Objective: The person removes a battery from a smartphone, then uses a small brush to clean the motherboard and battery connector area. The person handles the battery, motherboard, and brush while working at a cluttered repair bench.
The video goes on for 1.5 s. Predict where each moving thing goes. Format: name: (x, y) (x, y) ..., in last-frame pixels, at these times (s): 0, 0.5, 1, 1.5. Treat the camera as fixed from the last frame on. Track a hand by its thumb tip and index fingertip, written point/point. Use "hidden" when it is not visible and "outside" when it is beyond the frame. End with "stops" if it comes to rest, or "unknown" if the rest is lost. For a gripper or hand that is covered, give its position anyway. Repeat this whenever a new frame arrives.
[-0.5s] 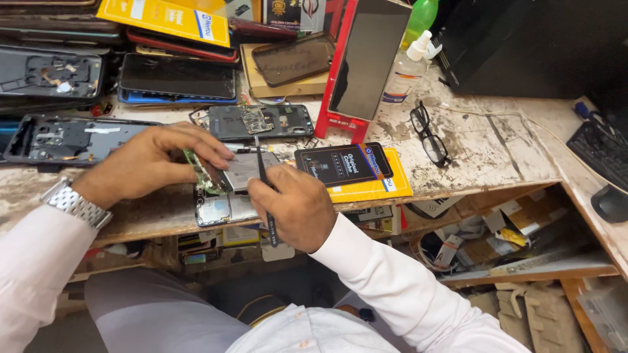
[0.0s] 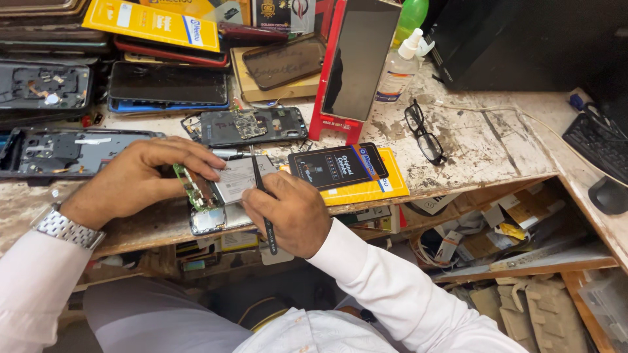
green phone motherboard: (197, 188) (197, 195) (198, 207) (195, 211)
black tweezers: (264, 203) (261, 203) (264, 204) (403, 180)
left hand: (190, 190)/(214, 178) (183, 201)/(207, 183) (186, 216)/(209, 187) (184, 238)/(199, 193)
right hand: (244, 206)/(247, 197) (243, 210)/(247, 200) (244, 214)/(247, 203) (389, 160)/(382, 154)

